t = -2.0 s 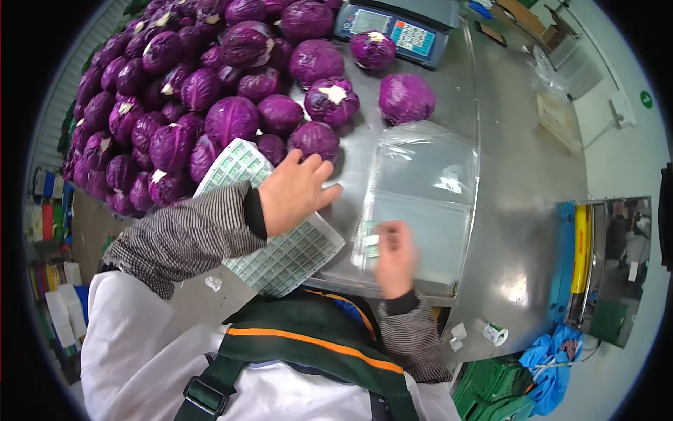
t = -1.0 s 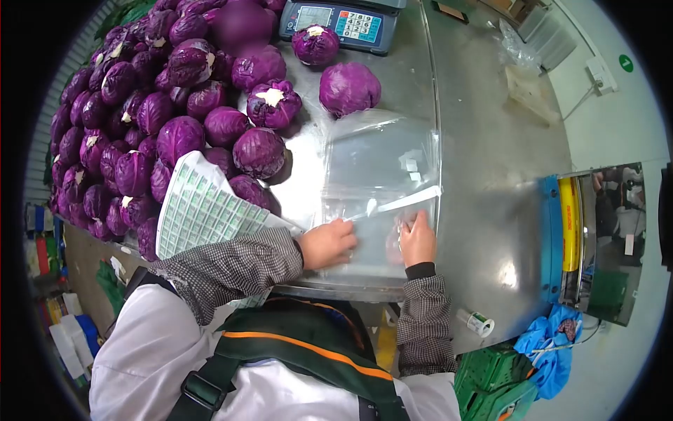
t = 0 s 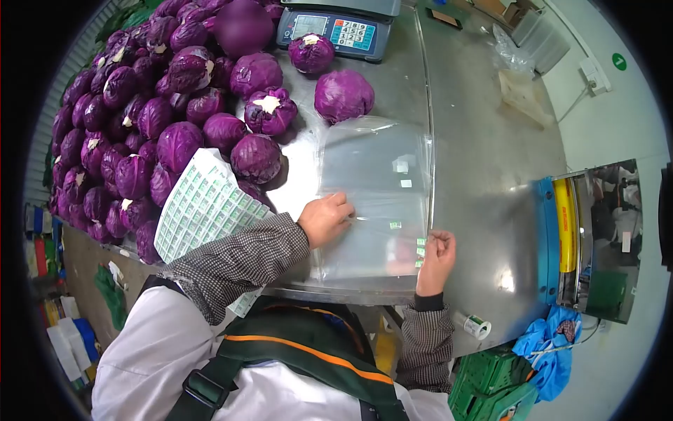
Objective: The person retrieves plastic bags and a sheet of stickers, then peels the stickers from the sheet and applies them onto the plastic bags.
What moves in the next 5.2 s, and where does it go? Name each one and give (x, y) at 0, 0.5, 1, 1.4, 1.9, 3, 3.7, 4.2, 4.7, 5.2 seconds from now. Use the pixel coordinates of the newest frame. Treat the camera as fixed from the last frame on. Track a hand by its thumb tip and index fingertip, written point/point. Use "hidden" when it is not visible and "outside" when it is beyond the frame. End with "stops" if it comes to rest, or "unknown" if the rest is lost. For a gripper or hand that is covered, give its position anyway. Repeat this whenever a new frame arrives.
sheet of green and white stickers: (216, 223) (216, 223) (216, 223) (216, 223) (216, 223) (216, 223) (222, 237) (214, 239) (204, 237) (214, 232)
strip of small green stickers: (421, 253) (398, 225) (407, 229) (452, 240) (399, 234) (393, 228) hidden hidden hidden hidden
strip of small green stickers: hidden hidden hidden hidden hidden hidden hidden hidden (262, 211) (345, 227)
clear plastic bag: hidden (372, 212) (371, 194) hidden hidden hidden hidden hidden hidden hidden
clear plastic bag: hidden hidden hidden (371, 213) (370, 195) hidden hidden hidden hidden hidden
left hand: (346, 232)/(349, 210) (340, 255)/(342, 243) (314, 147)/(308, 143) (343, 247)/(349, 232) (309, 151)/(303, 144) (348, 243)/(343, 237) (249, 200)/(255, 181) (246, 213)/(247, 200) (247, 203)/(248, 198) (267, 198)/(286, 182)
right hand: (429, 238)/(433, 232) (394, 225)/(404, 220) (408, 232)/(410, 219) (457, 234)/(464, 217) (402, 235)/(407, 218) (421, 230)/(433, 217) (282, 233)/(292, 221) (276, 231)/(285, 219) (264, 220)/(265, 217) (354, 218)/(354, 220)

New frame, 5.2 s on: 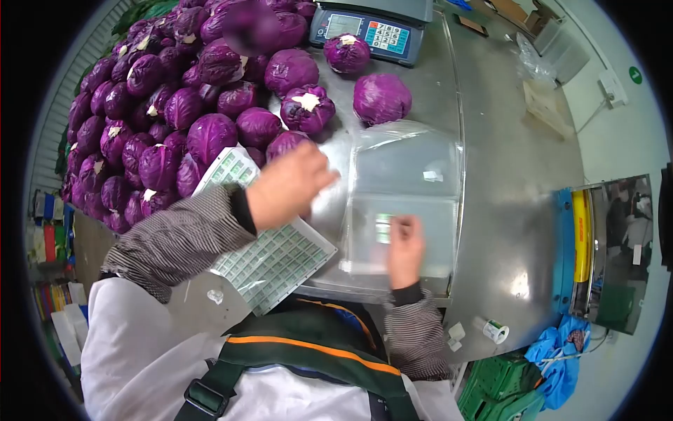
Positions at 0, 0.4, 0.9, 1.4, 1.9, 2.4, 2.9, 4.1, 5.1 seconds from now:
strip of small green stickers: (384, 228) (428, 232) (466, 264) (429, 231) (465, 260) (449, 258) (431, 236) (425, 235) hidden
left hand: (309, 197)/(330, 181) (373, 249)/(378, 239) (388, 236)/(376, 230) (383, 245)/(382, 233) (374, 247)/(376, 239) (382, 199)/(380, 201) (369, 247)/(372, 240) (376, 252)/(379, 243) (288, 153)/(291, 137)
right hand: (393, 220)/(392, 222) (439, 231)/(447, 239) (478, 253)/(477, 260) (426, 230)/(437, 225) (473, 247)/(474, 247) (456, 251)/(457, 247) (436, 234)/(441, 225) (433, 229)/(443, 219) (327, 244)/(342, 225)

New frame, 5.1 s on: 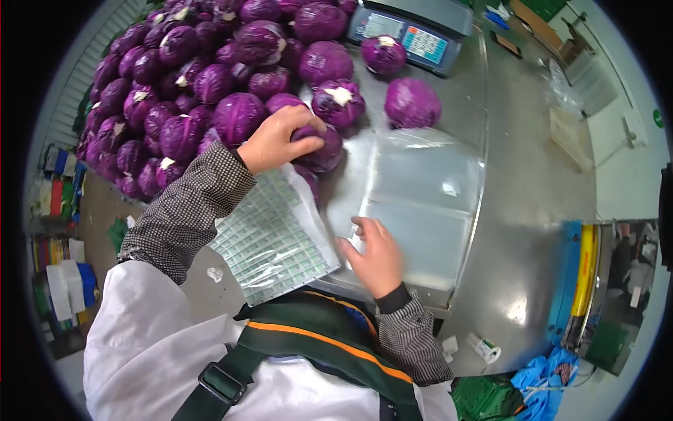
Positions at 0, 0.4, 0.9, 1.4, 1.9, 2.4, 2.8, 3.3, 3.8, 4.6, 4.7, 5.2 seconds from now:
sheet of green and white stickers: (268, 229) (247, 225) (244, 222) (247, 227) (248, 230) (275, 224) stops
strip of small green stickers: hidden hidden hidden hidden (299, 202) (393, 237) (436, 247) (470, 285) (439, 245) (439, 245) (441, 244) hidden
left hand: (315, 143)/(321, 127) (275, 183)/(286, 163) (272, 172)/(270, 165) (272, 188)/(274, 181) (279, 192)/(276, 186) (311, 178)/(337, 149) (384, 259)/(391, 248) (400, 240)/(400, 238) (386, 255)/(390, 244) (384, 256)/(389, 245) (392, 247)/(390, 241) (374, 118)/(376, 114)
right hand: (340, 239)/(358, 222) (303, 221)/(319, 207) (310, 214)/(316, 209) (305, 225)/(313, 222) (299, 203)/(307, 199) (404, 231)/(402, 234) (441, 245)/(451, 255) (480, 275)/(480, 281) (441, 242)/(451, 237) (450, 242)/(462, 234) (452, 260)/(468, 254) (370, 255)/(391, 237)

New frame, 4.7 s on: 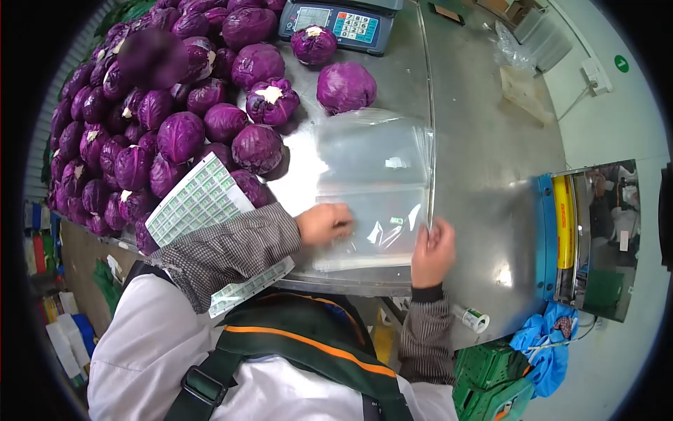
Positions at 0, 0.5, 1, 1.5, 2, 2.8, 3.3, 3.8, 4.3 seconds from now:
sheet of green and white stickers: (216, 227) (216, 227) (202, 238) (184, 238) (163, 235) (247, 225) stops
strip of small green stickers: hidden hidden hidden hidden (222, 183) (387, 233) (409, 236) (432, 261) (405, 239)
clear plastic bag: hidden hidden hidden hidden hidden (369, 202) (371, 204) (370, 201) (371, 179)
left hand: (348, 234)/(345, 228) (297, 108)/(301, 105) (219, 182)/(225, 170) (222, 184)/(217, 188) (215, 176)/(221, 188) (344, 249)/(349, 234) (346, 243)/(349, 233) (351, 238)/(349, 234) (319, 105)/(317, 106)
right hand: (411, 236)/(427, 226) (323, 246)/(341, 223) (262, 219)/(270, 211) (245, 204)/(254, 199) (227, 186)/(236, 182) (395, 226)/(395, 229) (413, 223)/(417, 233) (437, 251)/(438, 253) (411, 232)/(414, 233)

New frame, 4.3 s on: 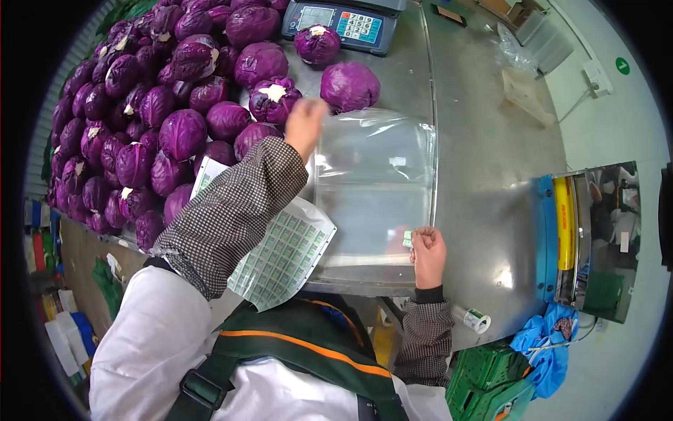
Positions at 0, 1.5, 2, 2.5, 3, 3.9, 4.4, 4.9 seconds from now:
sheet of green and white stickers: (258, 229) (258, 229) (258, 229) (258, 229) (258, 229) (229, 238) (211, 247) (237, 257)
strip of small green stickers: (408, 239) (404, 230) (403, 223) hidden hidden hidden hidden hidden
clear plastic bag: hidden (373, 203) (374, 202) (377, 187) (373, 191) stops
left hand: (322, 104)/(320, 105) (356, 239)/(362, 225) (348, 243)/(349, 234) (339, 123)/(338, 130) (341, 216)/(344, 198) (256, 169)/(259, 148) (238, 200)/(242, 184) (263, 224)/(264, 211)
right hand: (414, 232)/(417, 233) (411, 225)/(413, 217) (409, 247)/(424, 238) (362, 265)/(375, 239) (364, 266)/(374, 240) (297, 207)/(304, 176) (312, 212)/(312, 207) (312, 231)/(318, 231)

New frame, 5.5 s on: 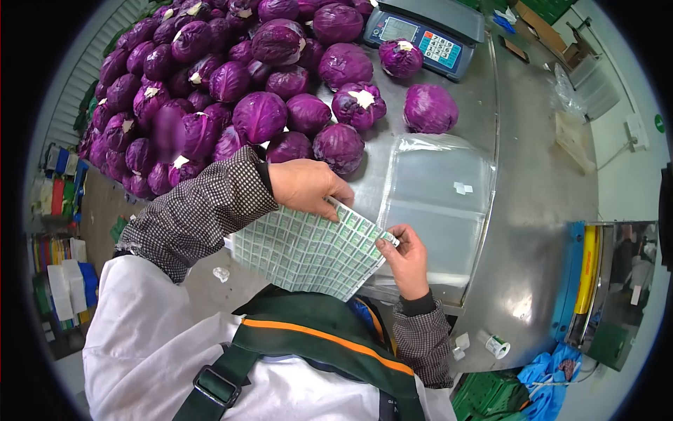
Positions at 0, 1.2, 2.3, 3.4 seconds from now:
sheet of green and white stickers: (310, 244) (295, 203) stops
strip of small green stickers: hidden (350, 235) (444, 277) (467, 282)
left hand: (334, 219)/(340, 209) (327, 186)/(331, 183) (433, 189)/(429, 191) (424, 258)/(439, 229)
right hand: (379, 239)/(384, 238) (350, 241)/(356, 239) (448, 263)/(448, 257) (475, 270)/(472, 265)

